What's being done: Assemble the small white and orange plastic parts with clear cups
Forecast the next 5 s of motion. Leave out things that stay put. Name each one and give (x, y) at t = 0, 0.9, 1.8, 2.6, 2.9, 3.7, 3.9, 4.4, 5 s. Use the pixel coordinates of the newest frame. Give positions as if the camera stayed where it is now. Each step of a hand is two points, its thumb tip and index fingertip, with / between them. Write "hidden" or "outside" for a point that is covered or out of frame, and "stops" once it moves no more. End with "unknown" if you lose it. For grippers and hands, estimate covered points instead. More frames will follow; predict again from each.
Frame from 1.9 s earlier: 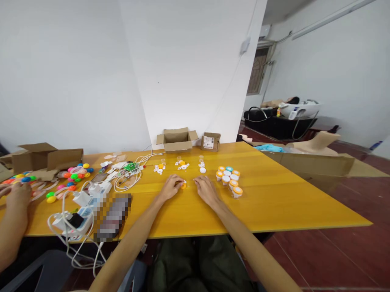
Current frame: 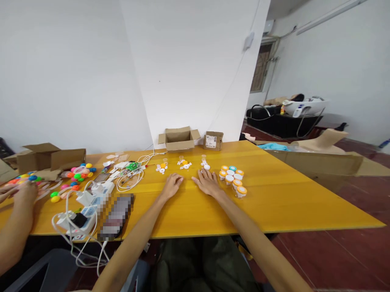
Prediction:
round white plastic lid: (207, 167) (212, 161) stops
right hand: (191, 177)/(195, 172) (194, 166)/(197, 162) (194, 190)/(192, 188) (196, 172)/(199, 169) (197, 174)/(199, 170) (200, 174)/(200, 172) (199, 172)/(199, 168) (199, 170)/(203, 168) (193, 167)/(195, 163)

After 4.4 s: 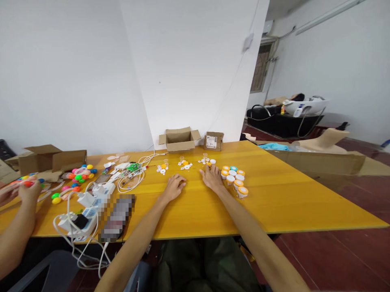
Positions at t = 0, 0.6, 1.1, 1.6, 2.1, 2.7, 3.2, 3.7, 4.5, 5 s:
left hand: (184, 183)/(187, 183) (184, 184)/(187, 183) (184, 184)/(187, 183) (184, 184)/(187, 182) (184, 184)/(187, 182) (183, 184)/(187, 183) (183, 184)/(187, 182) (183, 184)/(187, 182) (187, 177)/(190, 173) (187, 176)/(190, 172)
right hand: (200, 171)/(204, 168) (194, 167)/(196, 163) (194, 167)/(195, 164) (196, 166)/(199, 164) (195, 166)/(199, 163) (198, 166)/(199, 163) (188, 171)/(188, 168) (189, 171)/(186, 169) (199, 170)/(190, 164) (198, 183)/(191, 180)

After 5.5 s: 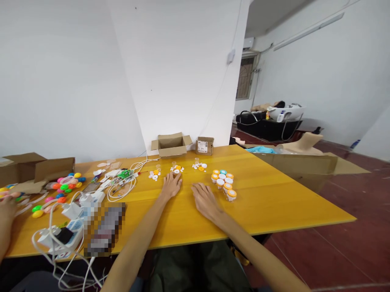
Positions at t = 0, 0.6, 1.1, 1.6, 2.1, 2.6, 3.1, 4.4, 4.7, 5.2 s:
left hand: (180, 180)/(182, 176) (179, 182)/(182, 181) (180, 182)/(182, 182) (179, 183)/(182, 181) (180, 183)/(183, 182) (180, 184)/(183, 182) (180, 183)/(183, 182) (183, 184)/(182, 186) (180, 180)/(178, 188) (179, 179)/(178, 193)
right hand: (197, 195)/(189, 191) (209, 179)/(210, 175) (213, 178)/(212, 178) (204, 175)/(204, 173) (206, 167)/(204, 167) unknown

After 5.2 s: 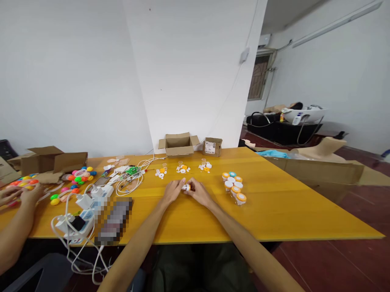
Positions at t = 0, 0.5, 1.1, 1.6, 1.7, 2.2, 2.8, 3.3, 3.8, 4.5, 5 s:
small clear plastic cup: (184, 187) (185, 187) (186, 185) (185, 187) (185, 187) (185, 186) (185, 184) (185, 183) (178, 179) (177, 182) hidden
left hand: (185, 178)/(183, 192) (188, 185)/(183, 193) (188, 183)/(188, 183) (186, 180)/(181, 191) (186, 180)/(181, 192) (188, 182)/(185, 188) (189, 182)/(188, 186) (186, 180)/(183, 188) (179, 177)/(177, 181) (179, 184)/(177, 180) (188, 184)/(190, 185)

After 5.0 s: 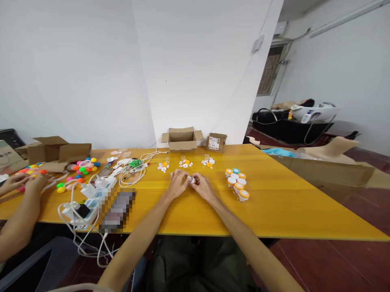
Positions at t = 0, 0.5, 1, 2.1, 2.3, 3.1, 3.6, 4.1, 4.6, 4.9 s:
right hand: (189, 181)/(189, 180) (190, 183)/(189, 180) (190, 183)/(189, 182) (193, 181)/(192, 177) (193, 177)/(192, 173) stops

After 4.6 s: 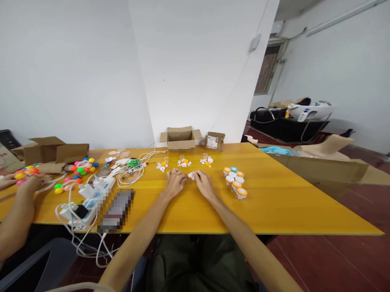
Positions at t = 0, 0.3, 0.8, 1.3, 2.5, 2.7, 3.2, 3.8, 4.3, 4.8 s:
left hand: (185, 179)/(189, 182) (184, 179)/(188, 178) (189, 174)/(190, 173) (191, 176)/(190, 176) (190, 177)/(191, 176) (189, 181)/(191, 181) (182, 179)/(186, 178) (182, 177)/(183, 176) (185, 179)/(187, 177) (183, 179)/(186, 180)
right hand: (192, 172)/(193, 180) (191, 174)/(191, 178) (190, 173)/(187, 174) (190, 173)/(189, 179) (194, 169)/(194, 180) (195, 169)/(195, 179) (186, 181)/(186, 183) (188, 179)/(186, 181) (191, 181)/(187, 178) (191, 179)/(189, 176)

